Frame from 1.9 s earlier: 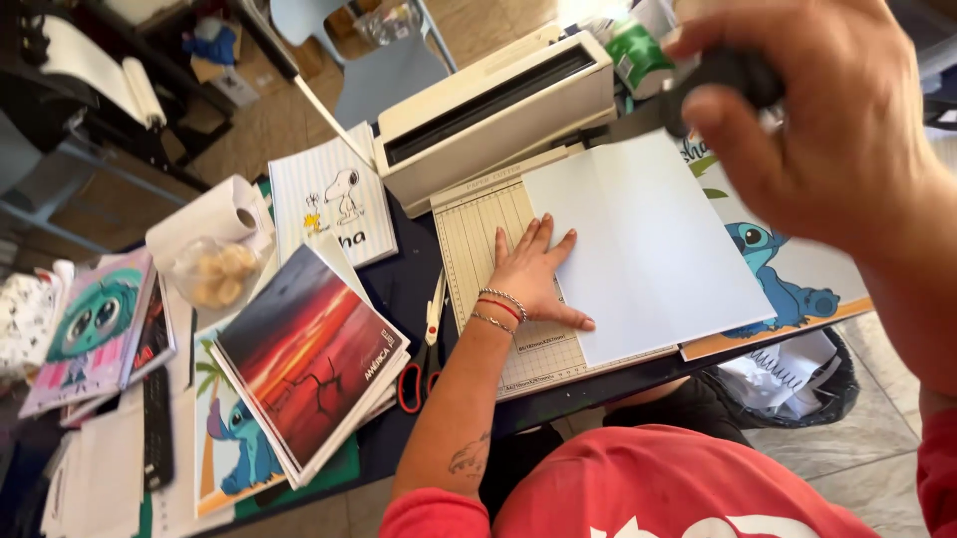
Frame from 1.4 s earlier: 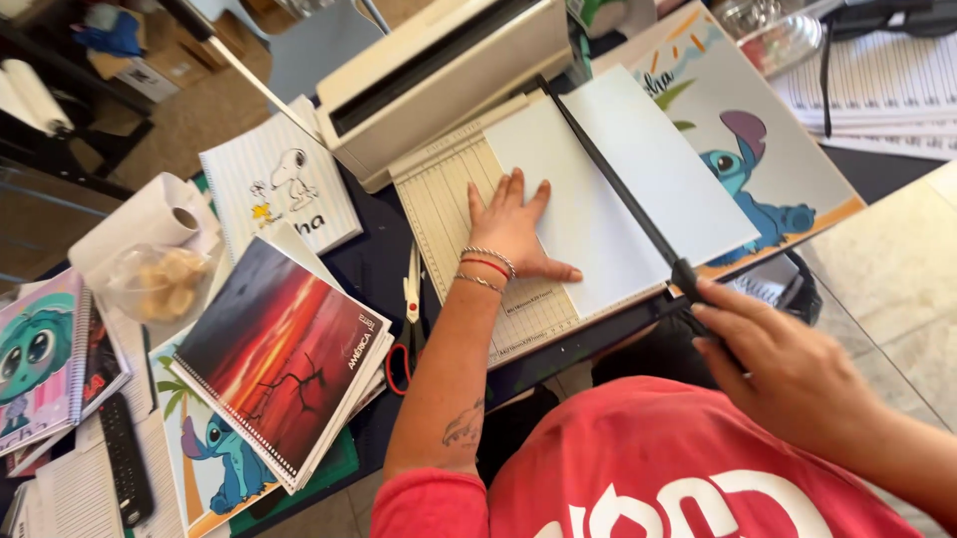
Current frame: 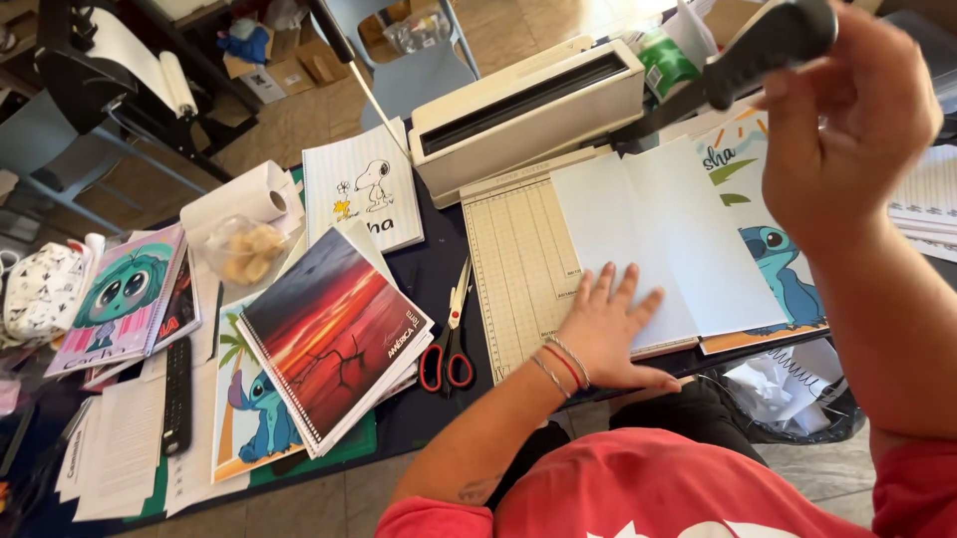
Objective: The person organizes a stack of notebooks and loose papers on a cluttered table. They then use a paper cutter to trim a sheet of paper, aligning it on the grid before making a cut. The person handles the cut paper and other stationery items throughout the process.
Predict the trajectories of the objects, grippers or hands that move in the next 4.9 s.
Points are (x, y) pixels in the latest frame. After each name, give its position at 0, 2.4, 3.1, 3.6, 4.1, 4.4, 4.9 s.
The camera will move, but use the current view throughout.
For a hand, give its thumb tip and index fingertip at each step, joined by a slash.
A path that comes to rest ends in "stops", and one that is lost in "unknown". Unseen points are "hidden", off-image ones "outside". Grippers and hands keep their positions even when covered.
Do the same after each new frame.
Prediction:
white adhesive paper strip: (621, 251) hidden hidden (666, 313) (617, 328) (616, 336) (626, 319)
red sunset notebook cover: (335, 330) hidden (596, 330) (579, 304) stops
left hand: (677, 385)/(659, 285) (215, 484)/(209, 461) (461, 325)/(474, 336) (524, 329)/(525, 296) (514, 371)/(520, 356) (504, 378)/(509, 357) (546, 396)/(542, 355)

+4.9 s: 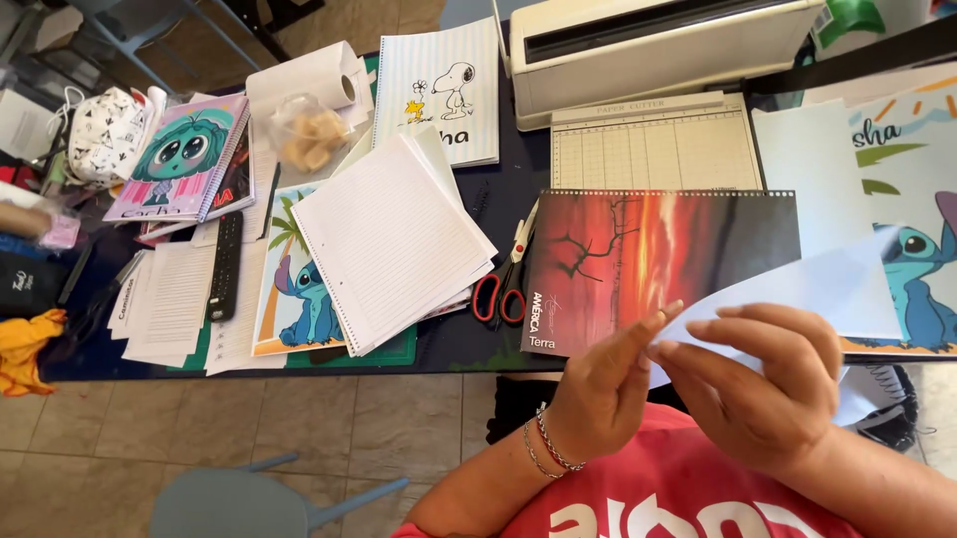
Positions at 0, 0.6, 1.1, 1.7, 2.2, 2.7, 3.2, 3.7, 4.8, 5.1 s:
white adhesive paper strip: (778, 299) (750, 262) stops
left hand: (639, 360)/(657, 316) (657, 360)/(680, 341) (657, 362)/(680, 343) (659, 362)/(680, 344) (658, 363)/(681, 345) (658, 368)/(683, 347) (663, 368)/(686, 348) (661, 368)/(686, 349) (663, 371)/(688, 352) (670, 371)/(688, 353)
right hand: (668, 348)/(672, 346) (696, 364)/(700, 377) (691, 364)/(700, 377) (691, 366)/(698, 382) (691, 367)/(698, 381) (693, 371)/(697, 382) (694, 372)/(700, 383) (698, 372)/(700, 384) (694, 375)/(701, 386) (693, 379)/(699, 385)

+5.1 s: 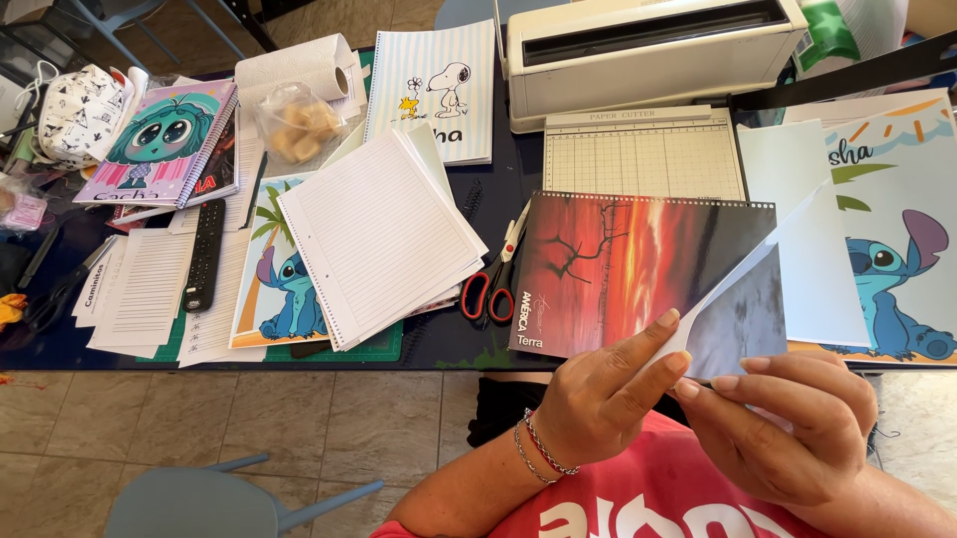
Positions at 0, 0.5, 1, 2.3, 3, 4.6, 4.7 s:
white adhesive paper strip: (739, 271) (740, 269) (742, 268) (742, 269) (741, 266) (719, 322) (722, 324)
left hand: (661, 375)/(681, 357) (659, 379)/(684, 359) (662, 380)/(683, 361) (659, 380)/(685, 364) (662, 380)/(685, 361) (580, 357)/(592, 341) (573, 344)/(589, 340)
right hand: (683, 383)/(690, 389) (688, 382)/(692, 391) (688, 386)/(690, 398) (690, 394)/(691, 397) (688, 392)/(692, 396) (621, 364)/(617, 365) (619, 353)/(617, 357)

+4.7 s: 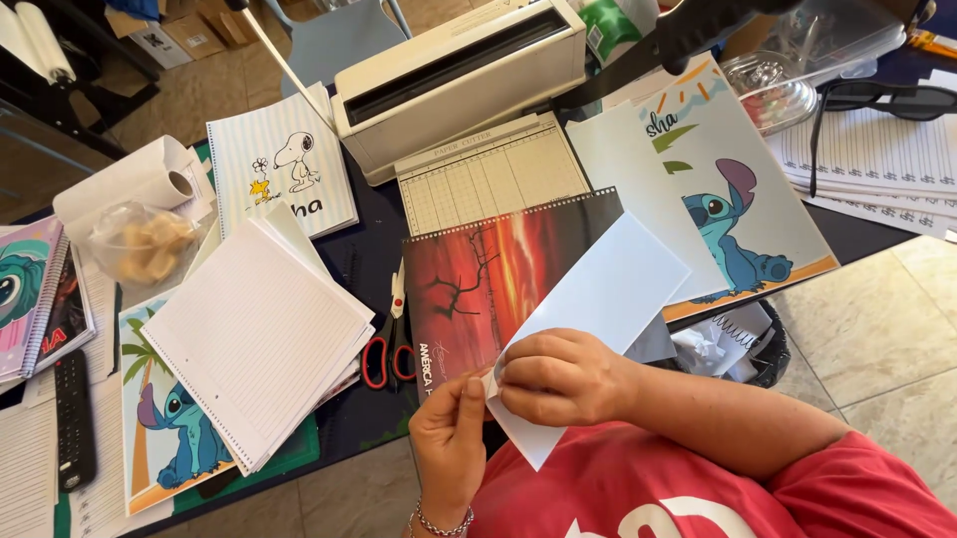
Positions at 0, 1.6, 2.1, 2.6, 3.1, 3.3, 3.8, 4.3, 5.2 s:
white adhesive paper strip: (595, 321) outside (746, 429) (356, 525) outside (339, 512) (487, 300) (526, 285) (539, 255)
cream peeled backing paper: hidden hidden hidden (522, 199) (319, 222) (284, 182) (303, 184) stops
right hand: (508, 388)/(506, 392) outside (835, 333)/(751, 321) (552, 243)/(529, 220) (378, 218)/(357, 177) (406, 217)/(364, 176) (646, 270)/(625, 252) (655, 255)/(660, 248) (651, 210)/(659, 215)

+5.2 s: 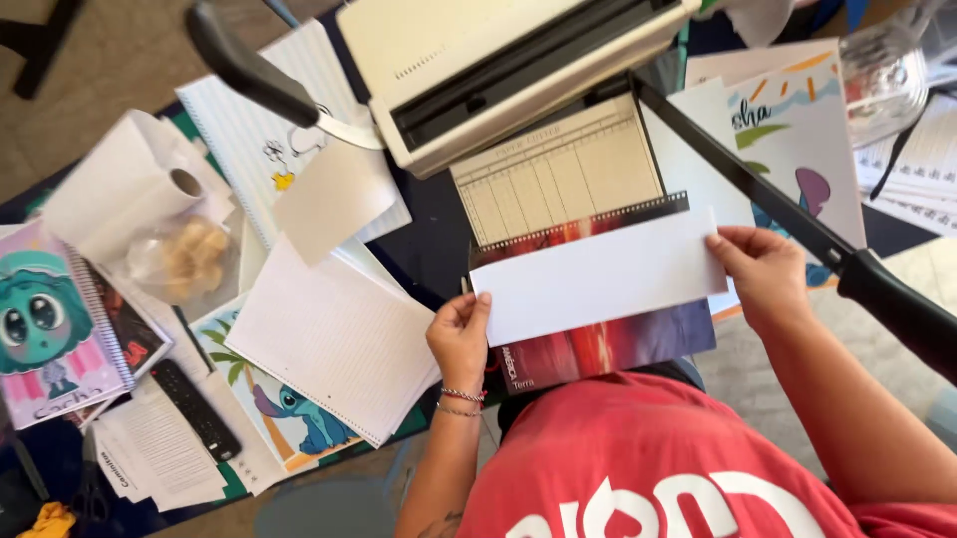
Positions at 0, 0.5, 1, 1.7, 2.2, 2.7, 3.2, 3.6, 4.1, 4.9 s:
left hand: (485, 296)/(477, 295) (477, 294)/(475, 295) (480, 290)/(477, 292) (481, 282)/(479, 289) stops

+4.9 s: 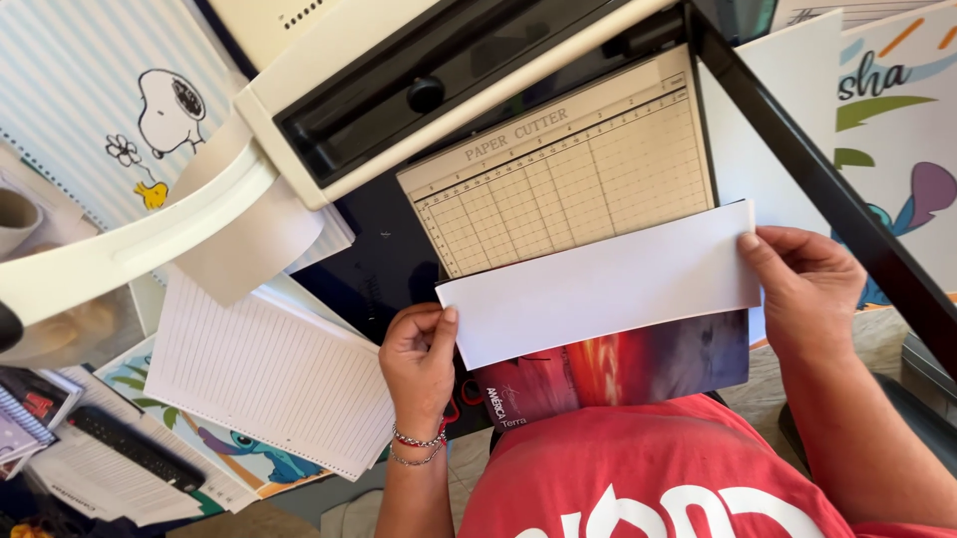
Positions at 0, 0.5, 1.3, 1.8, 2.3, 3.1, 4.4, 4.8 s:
right hand: (746, 235)/(756, 234) (748, 235)/(759, 231) (750, 229)/(759, 230) (755, 235)/(765, 232) (758, 236)/(768, 234) (762, 237)/(770, 237) (744, 240)/(750, 237) (739, 239)/(747, 254)

